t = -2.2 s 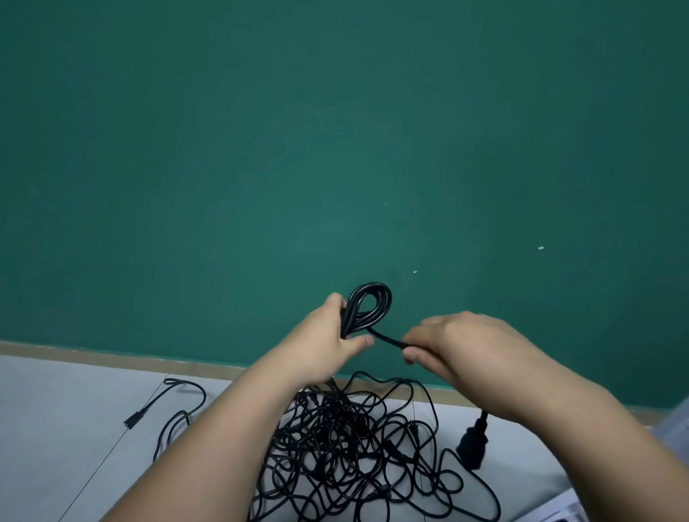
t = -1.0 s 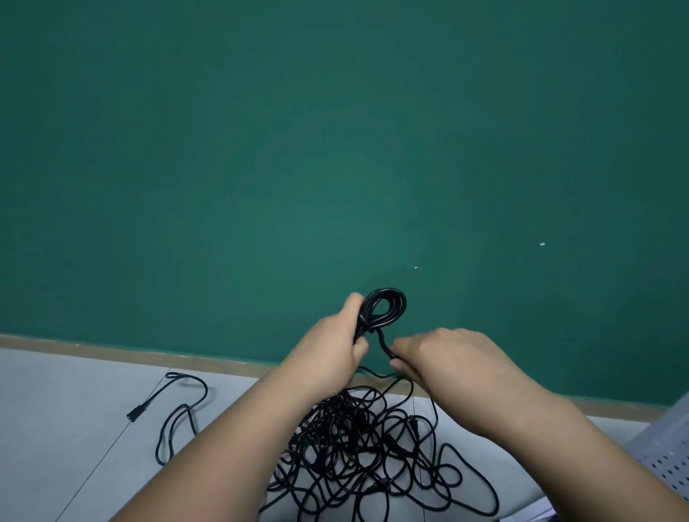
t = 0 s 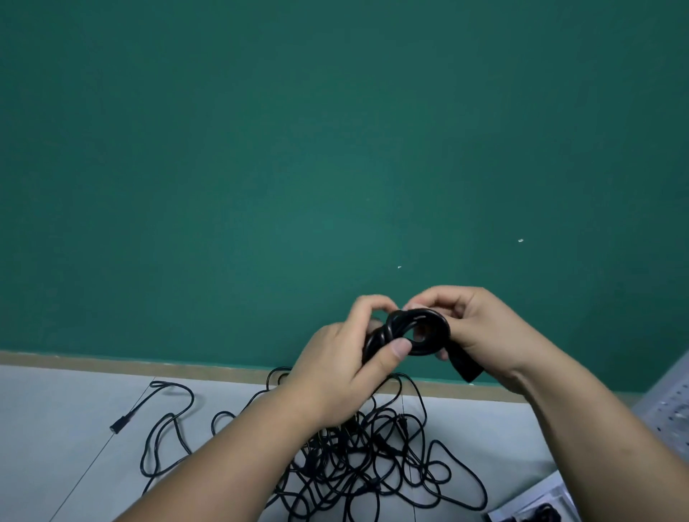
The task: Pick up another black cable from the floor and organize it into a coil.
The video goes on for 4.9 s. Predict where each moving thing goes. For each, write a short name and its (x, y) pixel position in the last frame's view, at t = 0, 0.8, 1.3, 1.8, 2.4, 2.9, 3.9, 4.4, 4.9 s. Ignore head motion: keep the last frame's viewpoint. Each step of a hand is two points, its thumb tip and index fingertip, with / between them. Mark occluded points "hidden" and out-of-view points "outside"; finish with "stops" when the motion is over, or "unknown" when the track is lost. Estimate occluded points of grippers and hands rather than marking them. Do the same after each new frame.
black power cable: (396, 332) (359, 292) (354, 295) (359, 292) (375, 299) (365, 282) (341, 293) (324, 301) (383, 335)
left hand: (404, 339)/(396, 313) (349, 282)/(368, 299) (344, 284)/(346, 313) (350, 278)/(361, 301) (375, 291)/(377, 311) (384, 289)/(370, 287) (342, 281)/(356, 288) (349, 294)/(345, 306) (402, 333)/(396, 337)
right hand: (413, 316)/(410, 319) (400, 295)/(386, 287) (385, 308)/(384, 325) (391, 300)/(394, 308) (399, 298)/(396, 308) (404, 291)/(401, 255) (375, 324)/(373, 297) (376, 356)/(355, 348) (413, 327)/(394, 330)

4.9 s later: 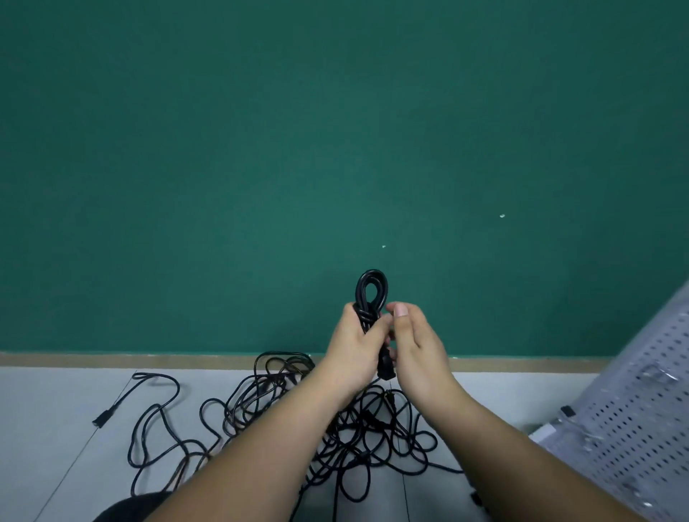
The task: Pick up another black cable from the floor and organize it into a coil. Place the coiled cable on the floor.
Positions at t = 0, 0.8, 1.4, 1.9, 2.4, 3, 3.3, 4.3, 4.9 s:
black power cable: (371, 314) (485, 494) outside outside outside outside stops
black power cable: hidden outside outside outside outside outside outside (361, 506) (379, 361)
left hand: (390, 312)/(384, 317) (474, 491)/(485, 484) outside/(501, 508) (428, 519)/(433, 504) (377, 514)/(381, 481) outside/(321, 521) outside outside (375, 374)/(363, 349)
right hand: (401, 305)/(382, 310) (468, 512)/(465, 490) outside outside outside outside outside (386, 515)/(379, 513) (375, 328)/(370, 333)

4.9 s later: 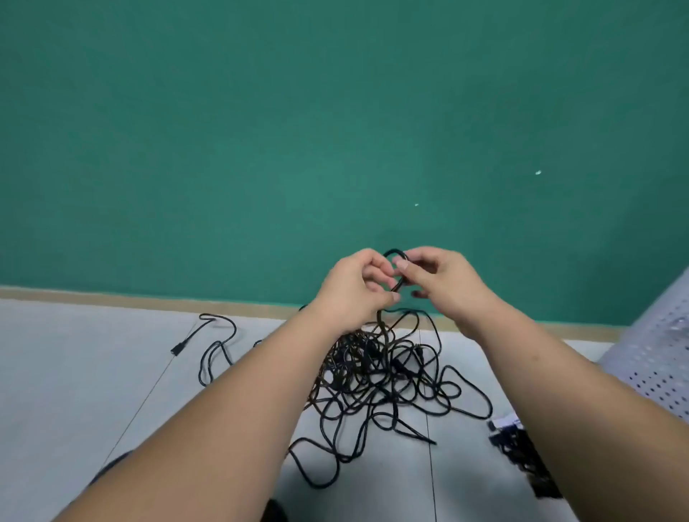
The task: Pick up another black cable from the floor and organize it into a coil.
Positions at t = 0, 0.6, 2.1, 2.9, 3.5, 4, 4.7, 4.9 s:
black power cable: (399, 278) (442, 220) (409, 213) (363, 208) (416, 205) (421, 224) (416, 219) (414, 225)
left hand: (398, 301)/(388, 279) (409, 209)/(434, 220) (407, 219)/(418, 231) (355, 211)/(372, 218) (405, 198)/(425, 226) (413, 213)/(434, 230) (413, 223)/(428, 212) (404, 203)/(432, 215)
right hand: (400, 261)/(395, 265) (453, 185)/(453, 167) (435, 219)/(419, 236) (425, 235)/(415, 238) (443, 200)/(431, 194) (434, 210)/(432, 198) (460, 184)/(460, 186) (453, 190)/(454, 193)

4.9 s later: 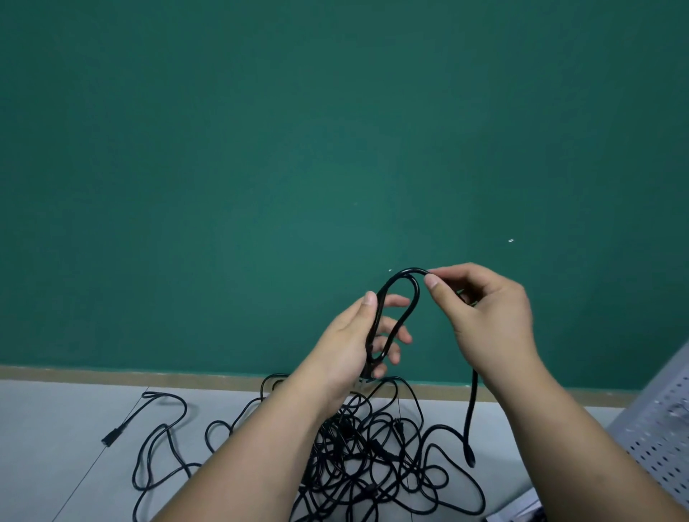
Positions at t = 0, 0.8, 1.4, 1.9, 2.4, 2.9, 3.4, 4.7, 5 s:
black power cable: (388, 314) (408, 326) (423, 321) (413, 339) (369, 306) (312, 284) (399, 317) (406, 327) (410, 348)
left hand: (375, 291)/(408, 303) (396, 312)/(418, 306) (421, 324)/(427, 349) (409, 327)/(429, 346) (374, 303)/(386, 310) (310, 290)/(326, 292) (405, 328)/(414, 335) (410, 329)/(420, 348) (406, 312)/(417, 346)
right hand: (429, 277)/(431, 281) (427, 290)/(422, 291) (428, 294)/(428, 311) (428, 294)/(424, 298) (412, 303)/(396, 318) (391, 325)/(380, 328) (408, 309)/(413, 295) (425, 293)/(407, 287) (418, 284)/(428, 316)

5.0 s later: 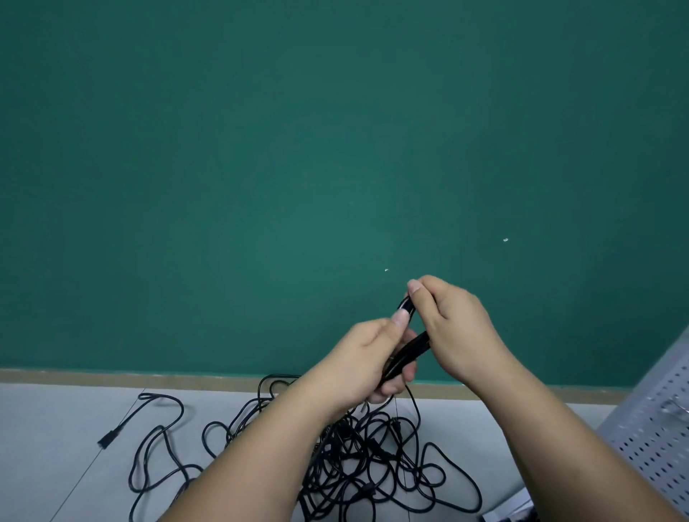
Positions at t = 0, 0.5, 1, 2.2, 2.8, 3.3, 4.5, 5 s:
black power cable: (405, 347) (418, 333) (365, 299) (281, 273) (369, 302) (393, 316) (382, 302) (394, 318)
left hand: (401, 311)/(413, 345) (416, 322)/(427, 355) (370, 300)/(382, 313) (293, 274)/(299, 281) (370, 296)/(380, 311) (397, 299)/(412, 329) (398, 302)/(397, 320) (409, 317)/(417, 334)
right hand: (413, 283)/(423, 314) (418, 273)/(411, 303) (402, 298)/(376, 324) (375, 358)/(377, 362) (394, 291)/(394, 276) (400, 300)/(416, 287) (425, 264)/(420, 268) (416, 280)/(415, 284)

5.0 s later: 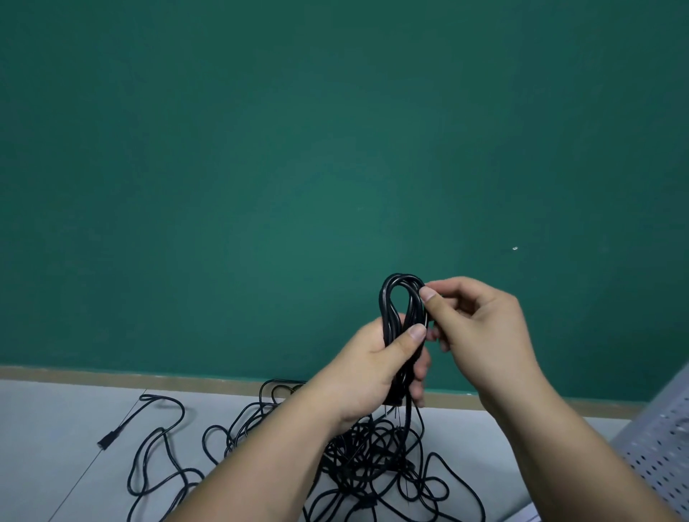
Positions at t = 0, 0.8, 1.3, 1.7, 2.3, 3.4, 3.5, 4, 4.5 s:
black power cable: (403, 328) (420, 343) (392, 324) (330, 293) (344, 291) (401, 336) (386, 322) (364, 307) (376, 307)
left hand: (419, 328)/(426, 345) (426, 332)/(434, 360) (400, 330)/(404, 346) (340, 283)/(350, 293) (354, 288)/(365, 304) (418, 351)/(422, 351) (403, 329)/(409, 332) (380, 302)/(387, 313) (388, 311)/(397, 330)
right hand: (427, 290)/(425, 294) (415, 295)/(428, 314) (433, 295)/(408, 302) (374, 371)/(361, 379) (413, 280)/(400, 278) (413, 306)/(430, 296) (415, 303)/(423, 295) (399, 334)/(391, 352) (411, 304)/(408, 306)

